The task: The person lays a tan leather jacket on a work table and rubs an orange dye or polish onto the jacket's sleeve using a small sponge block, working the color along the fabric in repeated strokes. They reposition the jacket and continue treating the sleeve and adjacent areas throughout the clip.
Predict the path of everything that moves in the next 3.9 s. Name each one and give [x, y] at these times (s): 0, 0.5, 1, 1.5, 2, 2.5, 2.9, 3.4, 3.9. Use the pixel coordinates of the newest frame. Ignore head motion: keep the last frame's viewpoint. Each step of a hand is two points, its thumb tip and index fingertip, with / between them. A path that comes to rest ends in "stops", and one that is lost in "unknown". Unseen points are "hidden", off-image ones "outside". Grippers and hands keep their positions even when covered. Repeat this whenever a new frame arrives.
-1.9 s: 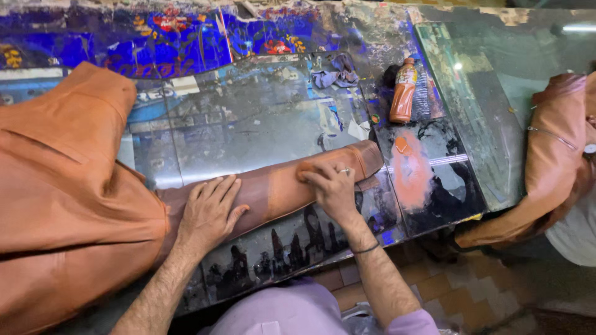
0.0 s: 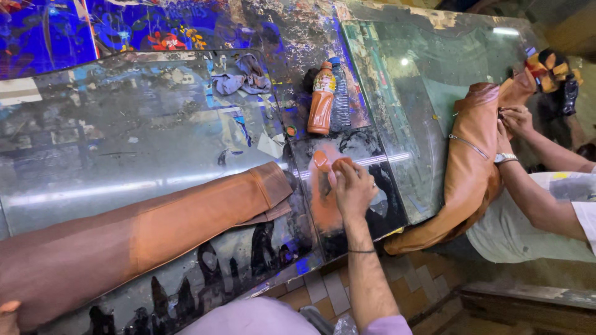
small orange sponge block: [342, 166] [333, 188] [335, 197] [243, 250] [73, 277] [29, 253] [38, 230] [52, 250] [51, 233]
right hand: [338, 178]/[340, 168] [338, 192]/[339, 184] [332, 207]/[332, 197] [260, 251]/[255, 235] [71, 303]/[63, 292] [30, 270]/[9, 269] [63, 241]/[43, 235] [63, 268]/[43, 264] [51, 258]/[33, 253]

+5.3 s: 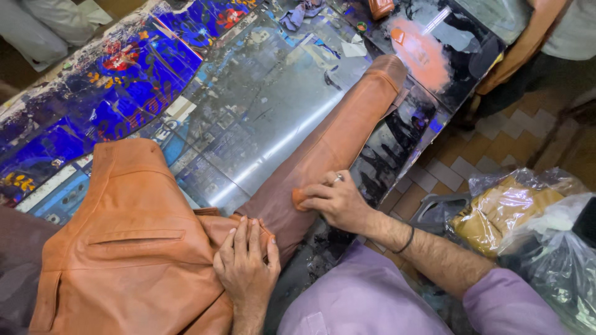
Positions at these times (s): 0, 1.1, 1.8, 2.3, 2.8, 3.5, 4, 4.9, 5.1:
tan leather jacket: [168, 261] [157, 271] [144, 282] [141, 280] [149, 274] [292, 197] [263, 213] [189, 256] [181, 265]
small orange sponge block: [301, 198] [304, 170] [269, 193] [301, 188] [279, 195] [449, 57] [447, 45] [448, 57] [405, 124]
left hand: [270, 237]/[253, 221] [268, 238]/[256, 217] [265, 237]/[248, 225] [264, 240]/[248, 225] [265, 238]/[251, 222] [277, 222]/[266, 213] unknown
right hand: [317, 193]/[306, 195] [323, 170]/[311, 174] [285, 198]/[273, 203] [317, 191]/[305, 193] [303, 183]/[288, 189] [447, 58]/[445, 52] [446, 46]/[442, 44] [447, 52]/[445, 43] [423, 118]/[409, 108]

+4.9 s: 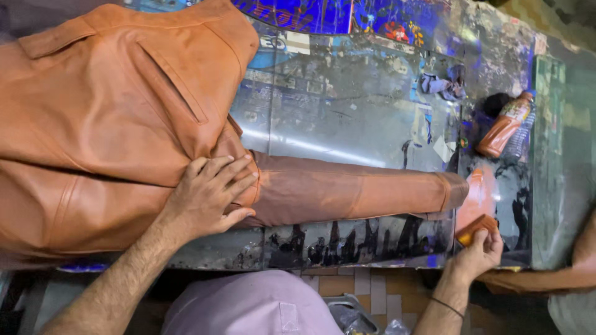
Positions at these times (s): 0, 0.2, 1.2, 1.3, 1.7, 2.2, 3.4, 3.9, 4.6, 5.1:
tan leather jacket: [144, 135] [130, 134] [129, 110] [129, 112] [134, 108] [141, 109] [119, 112] [110, 107] [106, 108] [104, 110]
small orange sponge block: [476, 231] [398, 237] [293, 173] [303, 169] [291, 182] [344, 175] [258, 177] [243, 195] [262, 176] [242, 180]
left hand: [251, 216]/[252, 173] [243, 213]/[245, 174] [217, 200]/[224, 173] [217, 199]/[224, 172] [217, 199]/[224, 173] [217, 202]/[225, 176] [216, 200]/[223, 172] [211, 200]/[219, 176] [201, 198]/[204, 177] [197, 197]/[201, 177]
right hand: [480, 226]/[485, 220] [415, 249]/[413, 231] [284, 190]/[278, 175] [293, 184]/[287, 170] [306, 195]/[302, 182] [337, 189]/[331, 180] [280, 186]/[269, 177] [268, 206]/[255, 197] [249, 193]/[242, 178] [232, 196]/[226, 187]

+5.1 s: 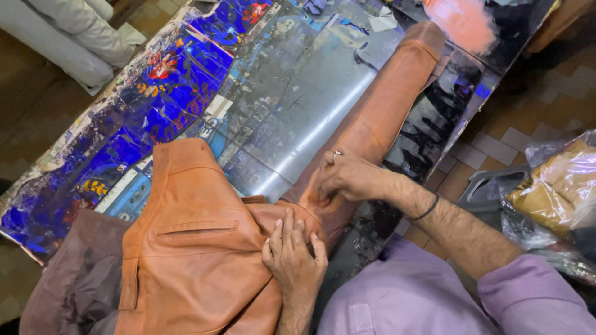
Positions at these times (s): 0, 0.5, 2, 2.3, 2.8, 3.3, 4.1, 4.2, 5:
tan leather jacket: [214, 256] [217, 261] [223, 253] [222, 248] [235, 234] [247, 233] [256, 225] [256, 224] [268, 200]
small orange sponge block: [319, 193] [330, 213] [350, 172] [370, 119] [394, 93] [381, 123] [447, 91] [442, 80] [378, 8]
left hand: [312, 234]/[299, 221] [313, 237]/[300, 224] [316, 235]/[303, 222] [320, 232]/[307, 219] [329, 223]/[316, 212] [334, 215]/[322, 202] [341, 250]/[321, 224] [325, 254]/[309, 214] [361, 207]/[325, 168]
right hand: [328, 207]/[318, 207] [342, 213]/[333, 220] [364, 179]/[351, 179] [372, 138]/[359, 137] [399, 102]/[388, 101] [406, 107]/[389, 110] [459, 86]/[451, 76] [455, 77]/[448, 66] [393, 18]/[385, 6]

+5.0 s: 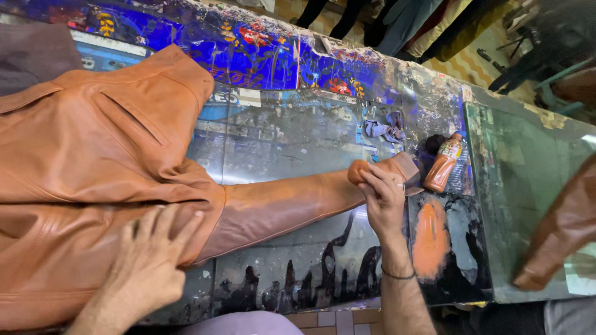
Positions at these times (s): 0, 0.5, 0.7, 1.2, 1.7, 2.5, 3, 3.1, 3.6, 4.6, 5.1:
tan leather jacket: [130, 177] [116, 180] [114, 181] [118, 183] [120, 186] [106, 187] [85, 190] [87, 191] [85, 187] [84, 174] [84, 174]
small orange sponge block: [359, 172] [324, 170] [319, 180] [324, 201] [319, 223] [286, 233] [224, 257] [245, 248] [313, 212] [287, 211] [260, 235]
left hand: [183, 268]/[199, 211] [219, 224]/[215, 197] [218, 224]/[215, 197] [219, 225]/[215, 200] [218, 230]/[216, 202] [207, 235]/[206, 203] [188, 243]/[193, 210] [193, 252]/[198, 217] [204, 283]/[206, 209] [196, 285]/[198, 211] [194, 284]/[193, 215]
right hand: [360, 188]/[363, 177] [331, 176]/[321, 173] [330, 183]/[322, 180] [341, 210]/[327, 202] [326, 233]/[323, 223] [291, 241]/[288, 233] [231, 269]/[227, 258] [251, 260]/[245, 250] [311, 227]/[300, 220] [297, 222]/[288, 214] [278, 245]/[267, 238]

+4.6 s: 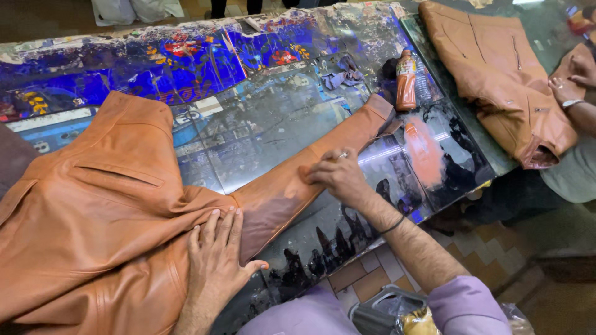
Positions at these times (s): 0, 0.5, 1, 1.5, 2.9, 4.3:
tan leather jacket: [130, 223] [131, 222] [126, 227] [123, 231] [127, 227] [115, 216]
small orange sponge block: [307, 174] [296, 204] [297, 202] [288, 190] [310, 170] [269, 182]
left hand: [268, 266]/[237, 209] [266, 267]/[235, 214] [262, 269]/[234, 216] [261, 271]/[232, 216] [263, 269]/[232, 217] [260, 254]/[224, 213]
right hand: [320, 179]/[309, 177] [314, 205]/[303, 203] [302, 216]/[291, 209] [288, 204]/[280, 199] [315, 181]/[306, 180] [286, 178]/[276, 177]

